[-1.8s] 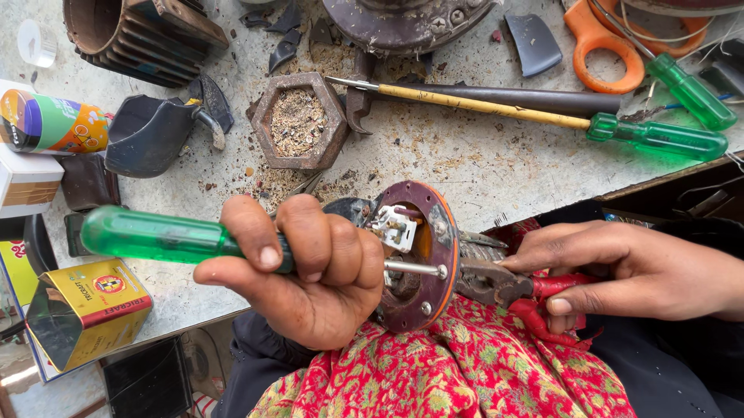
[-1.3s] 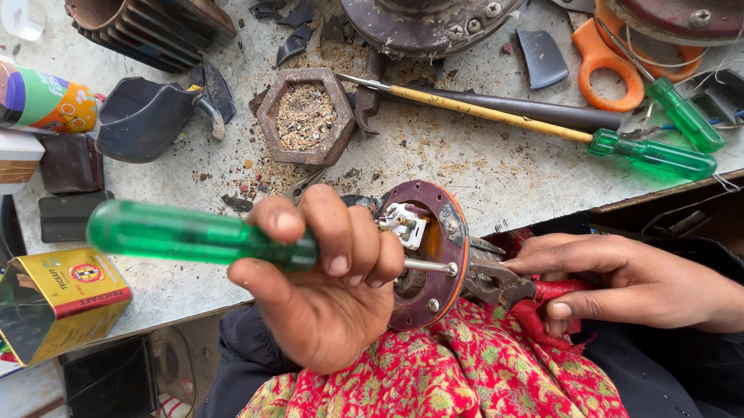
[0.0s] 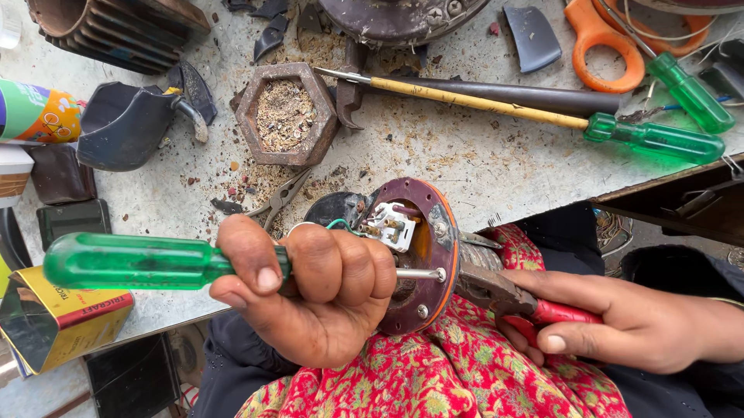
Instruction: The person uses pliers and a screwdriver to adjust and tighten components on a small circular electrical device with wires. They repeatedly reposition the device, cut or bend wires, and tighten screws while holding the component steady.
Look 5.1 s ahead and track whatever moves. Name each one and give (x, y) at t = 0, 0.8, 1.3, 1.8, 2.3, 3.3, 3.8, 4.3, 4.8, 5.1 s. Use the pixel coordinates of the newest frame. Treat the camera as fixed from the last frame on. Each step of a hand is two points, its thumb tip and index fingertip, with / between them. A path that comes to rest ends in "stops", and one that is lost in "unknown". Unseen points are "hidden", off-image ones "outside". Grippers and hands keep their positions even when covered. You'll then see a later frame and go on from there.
green-handled screwdriver with bare steel shaft: (213, 264) (239, 288) (230, 271) (227, 252) (188, 261) (114, 307) (86, 308) (120, 277) (163, 242) (161, 313)
red-handled pliers: (525, 309) (537, 312) (526, 311) (527, 310) (511, 302) (455, 290) (463, 285) (471, 285) (480, 319) (500, 329)
round maroon heating element with coil and white connector: (413, 251) (420, 266) (416, 256) (419, 251) (388, 267) (294, 263) (291, 267) (297, 277) (323, 305) (333, 297)
left hand: (212, 287)/(273, 277) (244, 324)/(301, 299) (235, 299)/(289, 280) (236, 275)/(288, 259) (181, 294)/(240, 274) (54, 341)/(27, 270) (44, 338)/(6, 273) (31, 289)/outside (76, 225)/(123, 226) (60, 308)/(84, 298)
right hand: (545, 341)/(495, 280) (567, 324)/(491, 304) (541, 341)/(491, 283) (531, 343)/(490, 268) (526, 327)/(480, 273) (466, 300)/(437, 267) (473, 297)/(442, 259) (485, 292)/(445, 261) (491, 346)/(451, 305) (512, 361)/(461, 314)

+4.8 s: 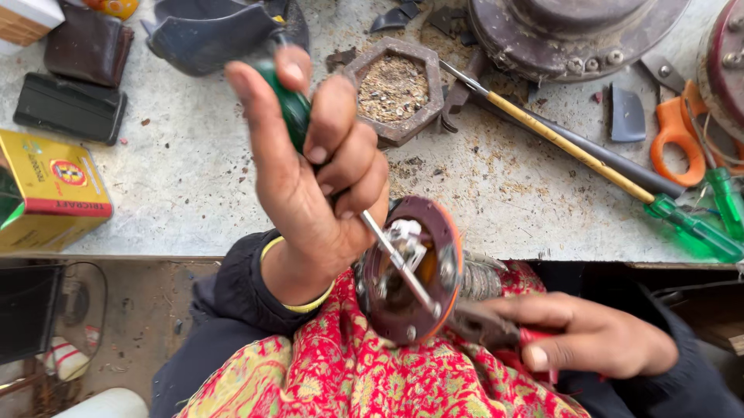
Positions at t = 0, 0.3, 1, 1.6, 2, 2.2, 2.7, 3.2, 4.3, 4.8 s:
green-handled screwdriver with bare steel shaft: (307, 139) (262, 211) (257, 141) (337, 81) (408, 89) (387, 65) (394, 68) (383, 47) (394, 26) (404, 6)
red-handled pliers: (511, 334) (531, 348) (534, 305) (553, 295) (555, 291) (562, 292) (565, 292) (565, 296) (556, 250) (563, 225)
round maroon heating element with coil and white connector: (413, 269) (430, 264) (442, 229) (461, 226) (471, 220) (476, 221) (478, 222) (481, 226) (474, 198) (470, 180)
left hand: (222, 77)/(293, 104) (148, 157)/(216, 156) (136, 112)/(240, 116) outside/(326, 42) outside/(373, 31) outside/(358, 8) outside/(371, 14) outside/(376, 14) outside outside
right hand: (530, 358)/(474, 317) (545, 376)/(485, 326) (545, 324)/(501, 274) (574, 308)/(523, 263) (578, 306)/(523, 262) (583, 308)/(523, 264) (589, 308)/(522, 265) (591, 313)/(519, 268) (548, 277)/(548, 214) (556, 250)/(561, 191)

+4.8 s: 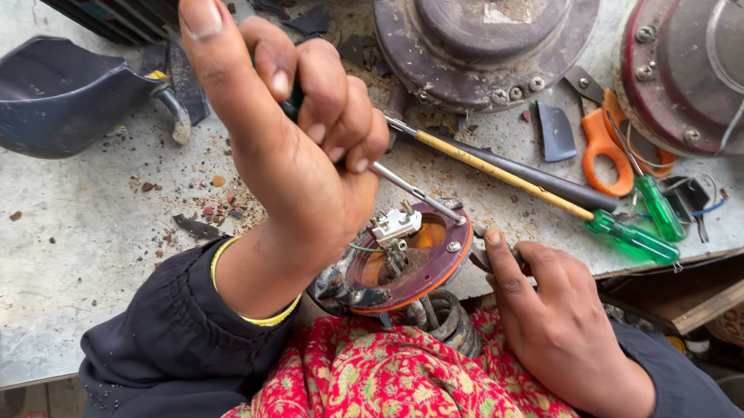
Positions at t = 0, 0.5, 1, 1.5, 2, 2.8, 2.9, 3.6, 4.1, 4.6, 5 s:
green-handled screwdriver with bare steel shaft: (293, 109) (360, 117) (393, 97) (406, 90) (409, 72) (406, 75) (418, 84) (406, 81) (400, 120) (420, 92) (421, 90)
red-handled pliers: (502, 265) (514, 278) (504, 282) (550, 343) (502, 317) (521, 313) (524, 310) (519, 322) (522, 320) stops
round maroon heating element with coil and white connector: (405, 260) (408, 274) (416, 267) (422, 263) (439, 259) (432, 259) (435, 259) (430, 274) (428, 268) stops
left hand: (176, 12)/(279, 92) outside/(320, 45) outside/(372, 30) outside/(376, 33) outside/(396, 14) outside/(395, 29) outside/(401, 32) outside/(384, 15) (337, 1)/(383, 49) outside/(418, 60) outside/(423, 46)
right hand: (501, 287)/(494, 236) (495, 308)/(522, 243) (520, 306)/(529, 273) (571, 352)/(550, 326) (539, 334)/(521, 312) (578, 324)/(523, 310) (583, 319)/(515, 310) (572, 341)/(493, 335) (569, 330)/(503, 332) (570, 328)/(495, 328) (571, 326)/(494, 329)

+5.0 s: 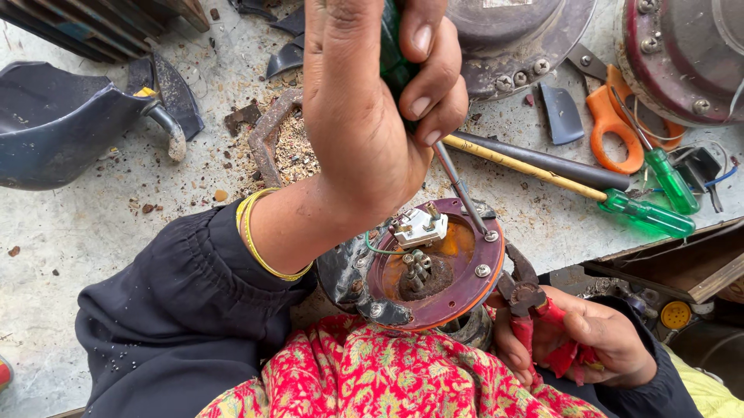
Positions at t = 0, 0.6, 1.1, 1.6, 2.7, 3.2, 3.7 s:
green-handled screwdriver with bare steel shaft: (401, 84) (405, 79) (420, 78) (413, 80) (416, 87) (427, 99) (426, 92)
red-handled pliers: (530, 304) (531, 300) (528, 291) (531, 294) (540, 282) (554, 289) (548, 264)
round maroon heating element with coil and white connector: (428, 265) (428, 265) (428, 254) (424, 261) (408, 261) (418, 264) (416, 253)
left hand: outside/(398, 34) outside/(408, 34) outside outside outside outside outside
right hand: (581, 313)/(501, 317) (581, 309)/(511, 319) (574, 298)/(516, 317) (563, 312)/(507, 300) (535, 318)/(541, 241) (542, 323)/(537, 248) (543, 280)/(568, 217)

